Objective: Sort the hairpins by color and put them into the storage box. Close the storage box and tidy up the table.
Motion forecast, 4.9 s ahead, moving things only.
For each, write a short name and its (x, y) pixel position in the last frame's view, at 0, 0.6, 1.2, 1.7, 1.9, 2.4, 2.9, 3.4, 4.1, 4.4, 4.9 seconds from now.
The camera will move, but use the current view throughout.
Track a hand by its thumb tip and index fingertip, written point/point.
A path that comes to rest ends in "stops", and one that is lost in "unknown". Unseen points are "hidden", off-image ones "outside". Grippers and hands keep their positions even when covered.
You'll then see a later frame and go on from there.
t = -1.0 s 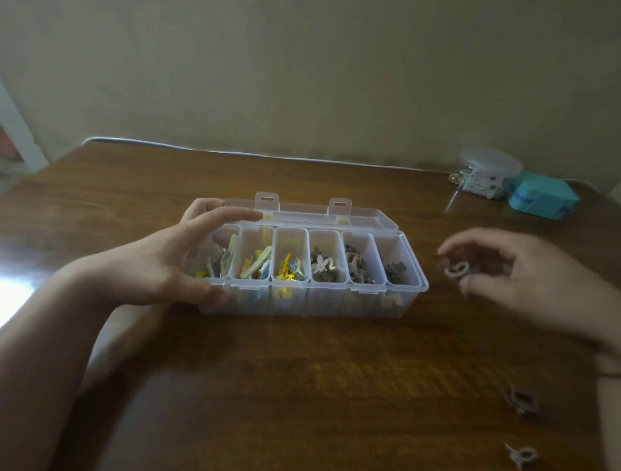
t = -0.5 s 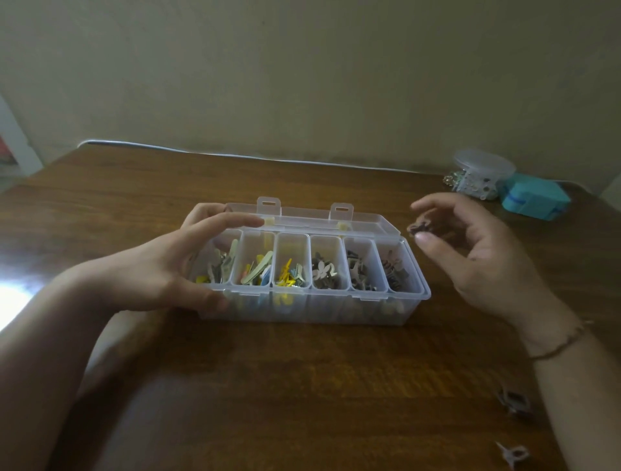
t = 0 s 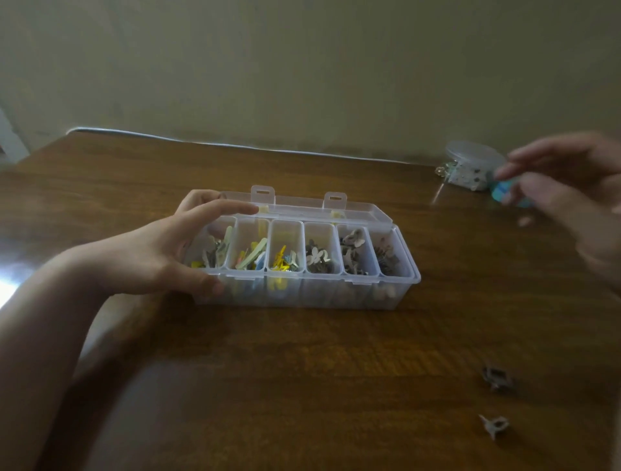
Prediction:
clear storage box with yellow handle: (303, 259) (303, 259) (303, 259) (303, 259) (303, 259) (308, 245) (307, 255) (309, 241) (340, 161) (342, 126) (373, 113)
dark square claw hair clip: (496, 377) (476, 299) hidden hidden hidden hidden hidden hidden hidden hidden hidden
small beige claw hair clip: (494, 425) (494, 425) (494, 425) (357, 237) hidden hidden hidden hidden hidden hidden hidden
left hand: (221, 300)/(258, 207) (220, 297)/(257, 208) (222, 292)/(257, 209) (230, 289)/(260, 199) (233, 290)/(258, 191) (189, 155)/(224, 152) (258, 258)/(268, 204) (264, 285)/(284, 213) (277, 192)/(259, 156) (290, 152)/(264, 128) (299, 156)/(259, 119)
right hand: (536, 166)/(511, 153) (459, 322)/(457, 271) (472, 394)/(433, 319) (347, 245)/(337, 228) (313, 248)/(308, 246) (431, 169)/(399, 175) (371, 231)/(366, 225) (343, 275)/(335, 210) (379, 201)/(402, 169) (375, 157)/(388, 138) (386, 146)/(413, 117)

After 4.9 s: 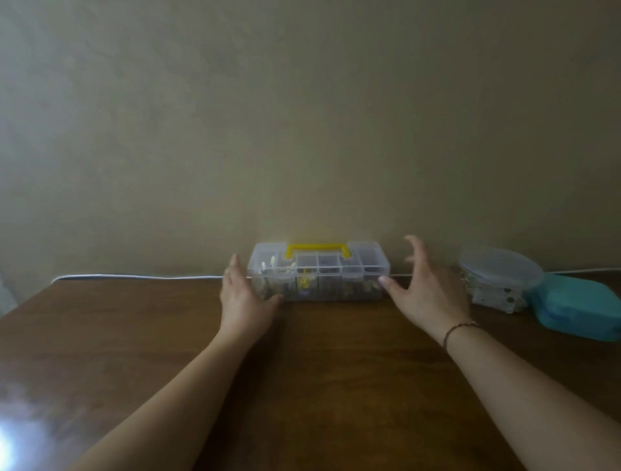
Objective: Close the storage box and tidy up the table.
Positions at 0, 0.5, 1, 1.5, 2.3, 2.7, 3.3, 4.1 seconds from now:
round clear lidded container: (498, 279) (465, 297) (348, 281) (271, 239) stops
small teal case: (577, 307) (577, 307) (577, 307) (577, 307) (588, 309) (571, 314) (440, 341) (363, 237)
left hand: (280, 292)/(235, 255) (360, 337)/(334, 269) (347, 340)/(302, 253) (270, 266)/(231, 217) (438, 403)/(416, 339) (441, 435)/(420, 371) (413, 409)/(357, 325) (356, 262)/(308, 227)
right hand: (381, 274)/(408, 237) (456, 332)/(471, 290) (352, 342)/(381, 269) (277, 261)/(283, 228) (610, 354)/(615, 329) (588, 360)/(602, 319) (424, 409)/(431, 339) (340, 264)/(379, 217)

